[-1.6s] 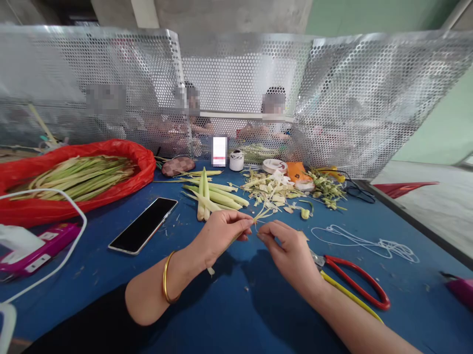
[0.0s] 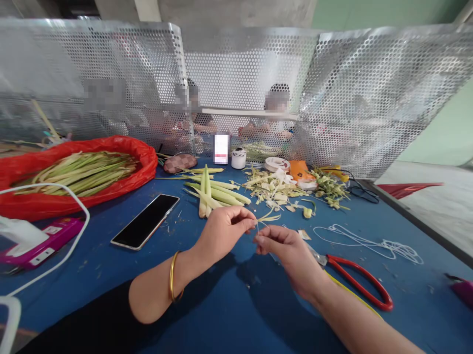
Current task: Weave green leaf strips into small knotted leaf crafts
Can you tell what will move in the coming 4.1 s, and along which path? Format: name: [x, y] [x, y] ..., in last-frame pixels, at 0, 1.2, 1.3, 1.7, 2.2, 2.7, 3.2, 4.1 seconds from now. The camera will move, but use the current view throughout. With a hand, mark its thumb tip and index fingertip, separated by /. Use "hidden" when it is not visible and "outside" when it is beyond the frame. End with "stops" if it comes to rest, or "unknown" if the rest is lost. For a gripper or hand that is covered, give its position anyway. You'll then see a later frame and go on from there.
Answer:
tied bundle of green leaf strips: [256, 222] [257, 229] [258, 230] [256, 232] [236, 259] [255, 239] [235, 273] [275, 323]
left hand: [255, 222]/[257, 224] [257, 226]/[261, 227] [256, 228]/[262, 229] [257, 228]/[259, 231] [260, 233]/[259, 234] [248, 248]/[255, 237] [256, 272]/[256, 268] [301, 312]/[302, 302]
right hand: [256, 236]/[258, 246] [261, 238]/[260, 249] [263, 238]/[263, 251] [265, 231]/[259, 241] [266, 234]/[258, 244] [280, 226]/[273, 232] [272, 235]/[269, 243] [308, 252]/[309, 267]

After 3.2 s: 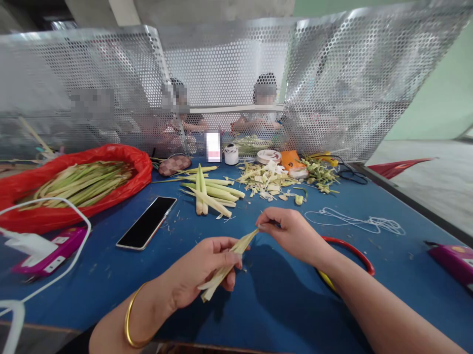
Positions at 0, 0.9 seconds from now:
tied bundle of green leaf strips: [231, 260] [265, 297]
left hand: [247, 257]/[249, 254] [286, 285]/[288, 278]
right hand: [262, 224]/[260, 231] [293, 234]/[294, 247]

